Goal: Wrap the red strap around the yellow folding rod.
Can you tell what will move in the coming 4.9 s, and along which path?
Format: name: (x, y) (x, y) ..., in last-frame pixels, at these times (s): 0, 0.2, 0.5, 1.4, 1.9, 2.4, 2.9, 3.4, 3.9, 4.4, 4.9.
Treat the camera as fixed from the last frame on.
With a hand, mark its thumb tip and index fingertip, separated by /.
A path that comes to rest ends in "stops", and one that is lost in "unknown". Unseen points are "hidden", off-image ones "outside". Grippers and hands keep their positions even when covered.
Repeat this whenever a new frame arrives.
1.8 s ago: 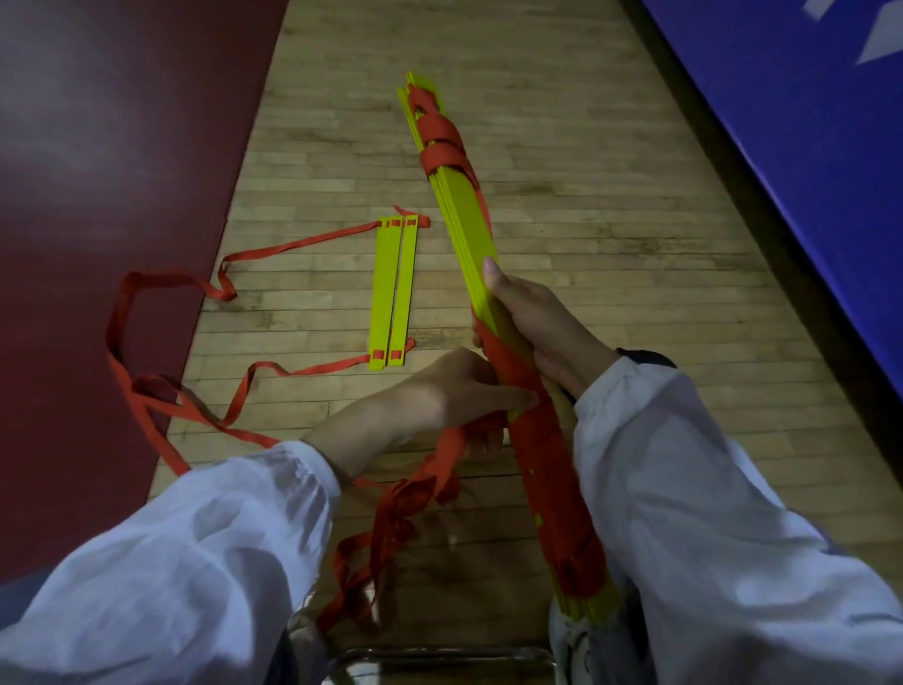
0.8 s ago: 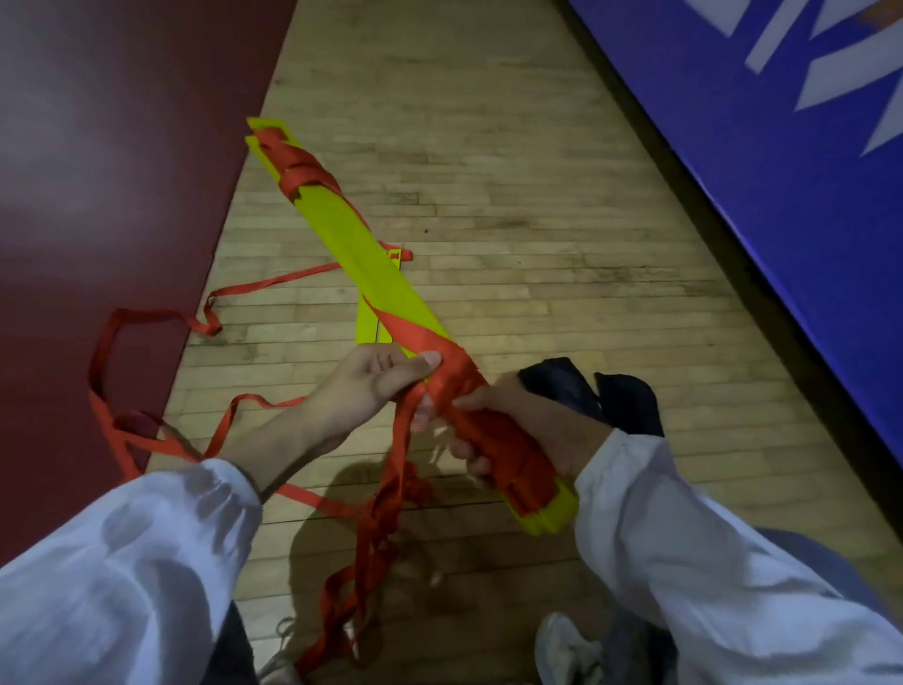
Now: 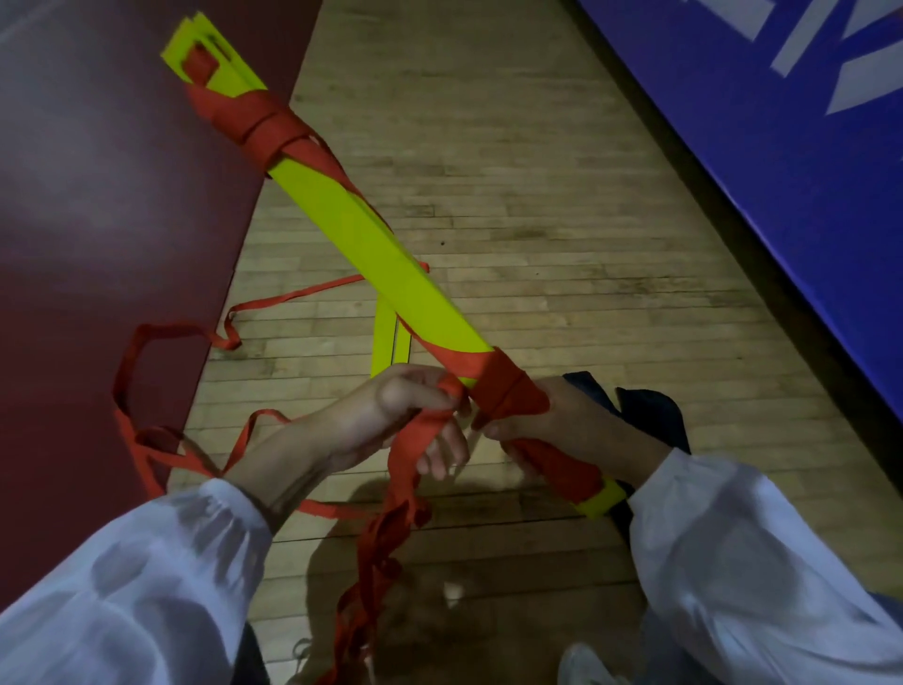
yellow folding rod (bundle of slats): (419, 304) (420, 319) (401, 343) (395, 339) (385, 317) (388, 330) (392, 321) (396, 336) (379, 320) (371, 331) (384, 332)
left hand: (462, 407)/(470, 416) (467, 396)/(476, 419) (467, 358)/(464, 423) (472, 364)/(472, 420) (457, 352)/(461, 420) (457, 357)/(458, 410) (476, 390)/(451, 451) (463, 393)/(463, 431) (455, 351)/(460, 410) (446, 352)/(446, 416) (458, 369)/(462, 425)
right hand: (481, 431)/(485, 422) (478, 431)/(487, 426) (469, 438)/(479, 434) (470, 386)/(477, 438) (479, 389)/(506, 417) (471, 399)/(498, 400) (482, 457)/(486, 443) (474, 449)/(483, 440) (464, 429)/(482, 425) (453, 432)/(482, 433) (475, 470)/(471, 451)

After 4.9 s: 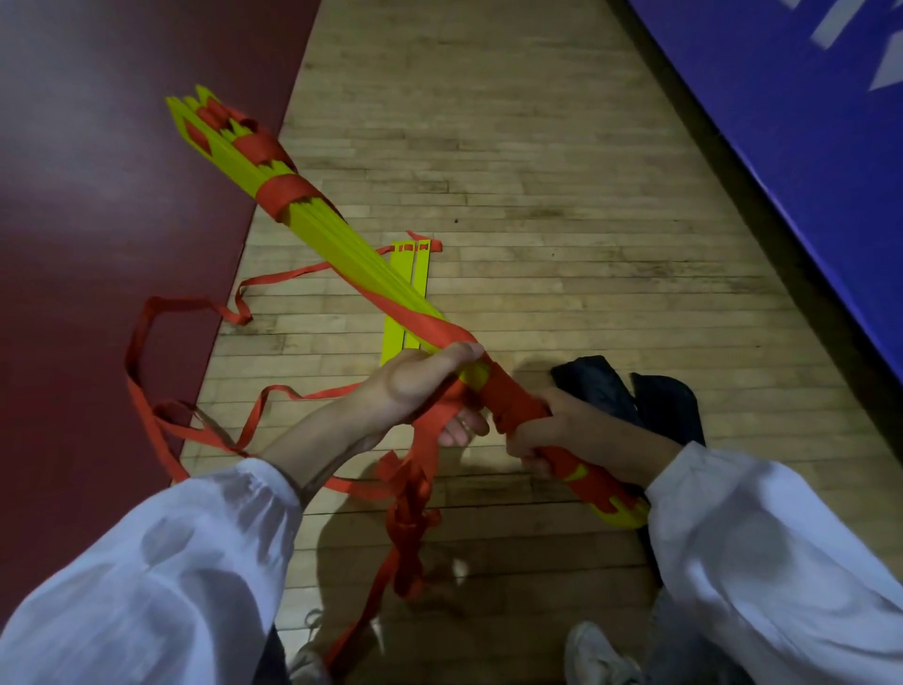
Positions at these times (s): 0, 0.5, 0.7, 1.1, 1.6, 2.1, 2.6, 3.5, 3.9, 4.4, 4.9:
yellow folding rod (bundle of slats): (409, 308) (410, 292) (409, 282) (407, 304) (407, 318) (494, 340) (480, 329) (571, 292) (542, 302) (580, 288) (569, 314)
red strap: (427, 428) (430, 426) (422, 430) (426, 430) (430, 428) (454, 439) (454, 431) (455, 421) (508, 435) (474, 463) (484, 412)
left hand: (485, 349)/(488, 406) (488, 331)/(487, 404) (486, 327)/(479, 411) (487, 337)/(474, 402) (479, 354)/(477, 389) (500, 404)/(496, 422) unknown
right hand: (502, 454)/(497, 433) (496, 441)/(494, 416) (497, 433)/(497, 396) (493, 426)/(498, 389) (484, 392)/(492, 392) (504, 396)/(505, 362) (517, 403)/(513, 347) (581, 362)/(586, 319) (571, 381)/(562, 326) (594, 360)/(598, 305) (569, 368)/(585, 331)

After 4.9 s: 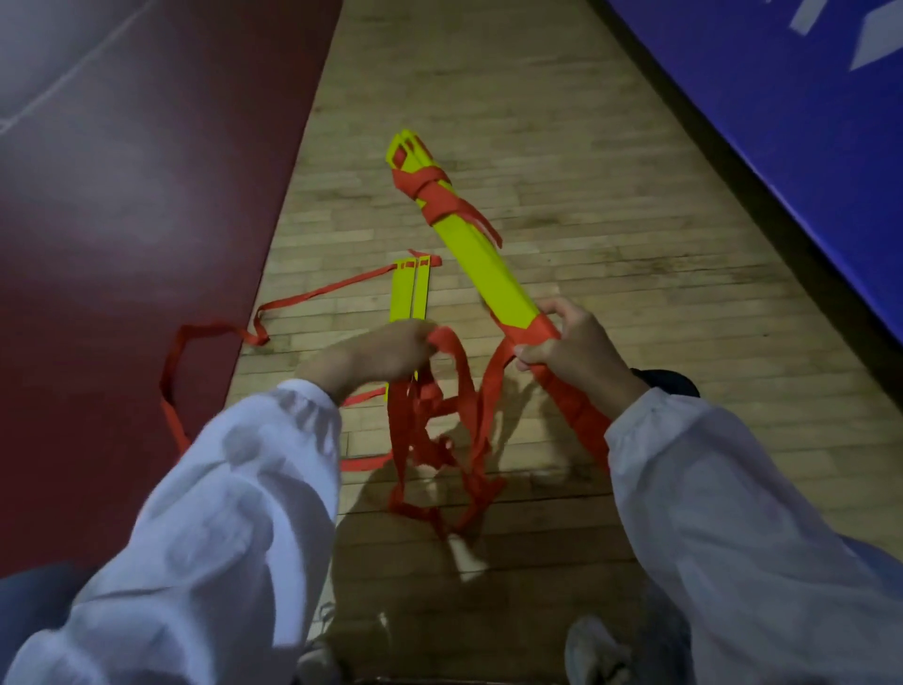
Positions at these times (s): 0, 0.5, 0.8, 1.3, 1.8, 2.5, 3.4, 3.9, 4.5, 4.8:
yellow folding rod (bundle of slats): (508, 304) (528, 268) (506, 258) (522, 240) (504, 250) (383, 317) (393, 304) (376, 313) (367, 300) (365, 289)
red strap: (437, 395) (466, 425) (469, 433) (482, 426) (475, 415) (411, 416) (355, 403) (364, 411) (355, 411) (351, 406)
left hand: (433, 344)/(440, 362) (393, 441)/(360, 436) (468, 450)/(454, 414) (484, 403)/(477, 412) (486, 421)/(485, 418) (439, 346)/(454, 362) (412, 311)/(417, 363) (423, 337)/(426, 373) (423, 331)/(419, 379) (410, 314)/(422, 370)
right hand: (513, 352)/(524, 318) (524, 321)/(538, 283) (513, 320)/(513, 277) (531, 298)/(514, 261) (510, 319)/(497, 277) (439, 395)/(406, 348) (416, 363)/(426, 326) (414, 381)/(412, 337) (413, 402)/(405, 400) (410, 382)/(414, 370)

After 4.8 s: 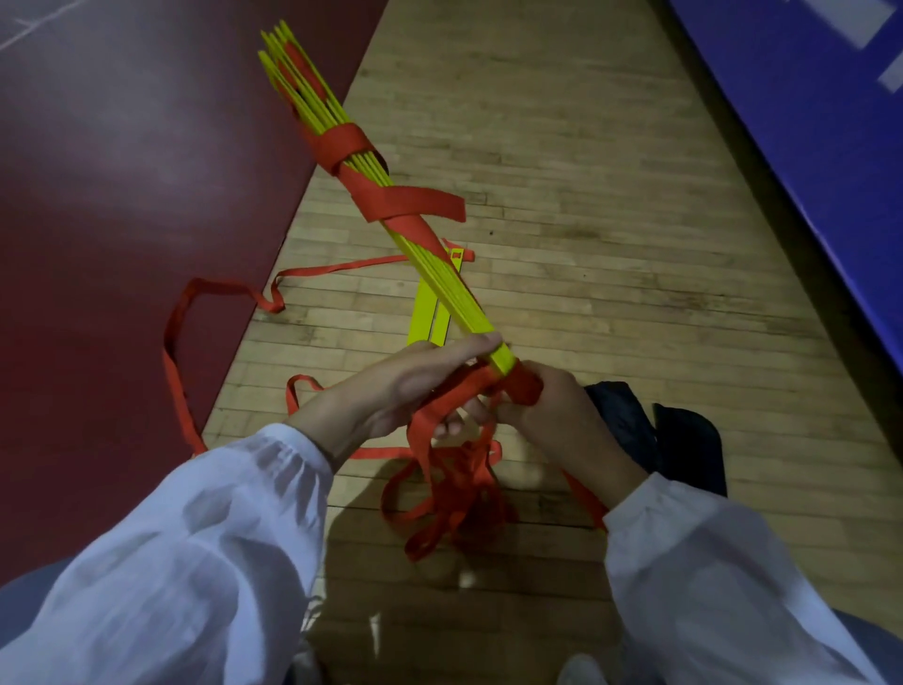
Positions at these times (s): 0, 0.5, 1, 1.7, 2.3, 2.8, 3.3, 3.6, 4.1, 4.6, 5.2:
yellow folding rod (bundle of slats): (451, 294) (451, 294) (444, 317) (463, 299) (448, 302) (436, 308) (451, 301) (446, 304) (449, 297) (436, 316) (450, 327)
left hand: (510, 336)/(503, 397) (512, 334)/(508, 378) (499, 357)/(494, 387) (521, 365)/(500, 425) (504, 315)/(506, 389) (507, 331)/(508, 390) (521, 353)/(498, 418) (513, 337)/(515, 391) (506, 345)/(499, 390) (500, 336)/(501, 379) (502, 370)/(497, 414)
right hand: (479, 405)/(487, 392) (481, 394)/(510, 370) (477, 400)/(492, 380) (503, 430)/(506, 436) (492, 405)/(505, 407) (483, 404)/(504, 413) (486, 450)/(494, 446) (494, 434)/(506, 427) (502, 421)/(501, 400) (485, 412)/(498, 385) (490, 426)/(490, 407)

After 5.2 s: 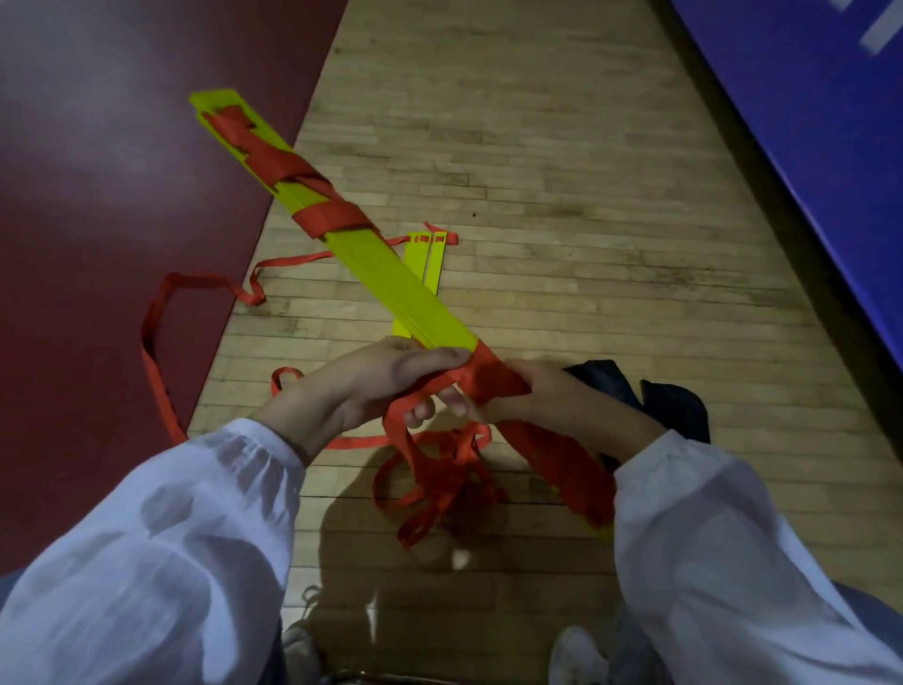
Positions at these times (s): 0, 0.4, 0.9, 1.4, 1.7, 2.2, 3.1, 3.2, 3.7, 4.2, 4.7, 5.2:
yellow folding rod (bundle of slats): (420, 311) (432, 300) (421, 297) (404, 300) (402, 303) (411, 296) (405, 287) (404, 287) (408, 299) (427, 283) (422, 278) (400, 291)
red strap: (397, 417) (409, 413) (393, 415) (393, 411) (394, 411) (401, 410) (398, 400) (400, 400) (388, 399) (409, 400) (390, 398) (393, 401)
left hand: (475, 353)/(472, 398) (488, 344)/(479, 402) (470, 323)/(479, 377) (470, 310)/(467, 375) (471, 319)/(465, 375) (481, 321)/(476, 369) (464, 305)/(473, 356) (465, 310)/(473, 358) (457, 334)/(454, 372) (487, 340)/(477, 400) (457, 330)/(469, 359) (471, 302)/(476, 362)
right hand: (466, 411)/(466, 392) (488, 421)/(484, 400) (473, 408)/(479, 380) (463, 390)/(472, 364) (463, 394)/(470, 370) (465, 396)/(478, 396) (462, 377)/(495, 341) (463, 376)/(498, 338) (456, 389)/(468, 369) (477, 417)/(482, 412) (471, 391)/(483, 381) (464, 378)/(492, 392)

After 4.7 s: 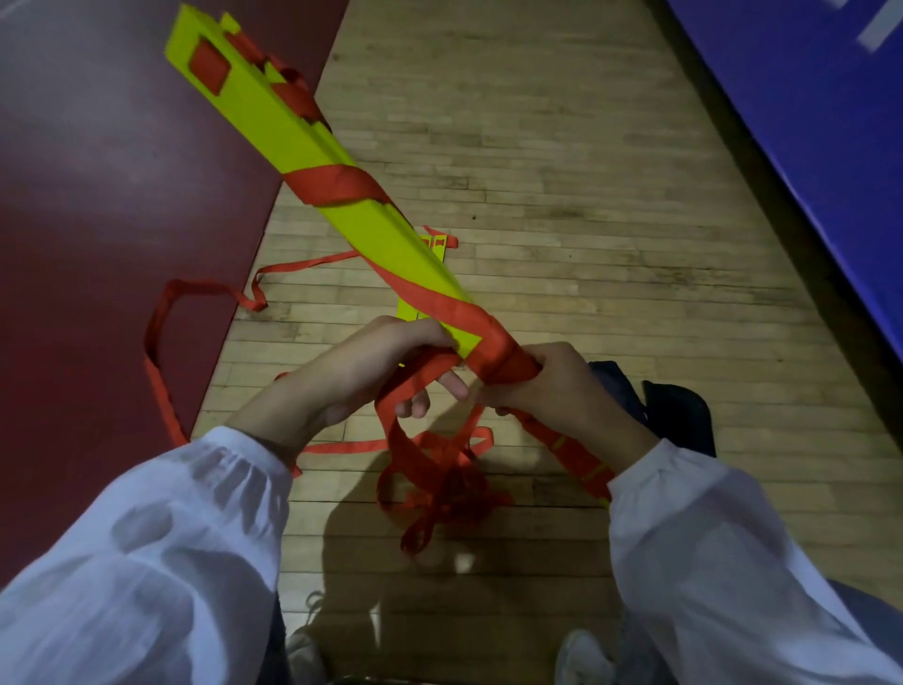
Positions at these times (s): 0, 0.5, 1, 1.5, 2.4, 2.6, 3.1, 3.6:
yellow folding rod (bundle of slats): (420, 282) (399, 296) (408, 296) (401, 285) (406, 303) (404, 310) (424, 299) (416, 305)
left hand: (456, 334)/(468, 363) (469, 306)/(476, 366) (470, 314)/(471, 371) (465, 298)/(486, 365) (453, 314)/(464, 368) (451, 328)/(464, 369) (466, 331)/(470, 384) (455, 328)/(462, 378)
right hand: (471, 394)/(482, 385) (464, 382)/(491, 395) (463, 407)/(471, 398) (458, 387)/(477, 386) (460, 381)/(484, 360) (456, 389)/(479, 371) stops

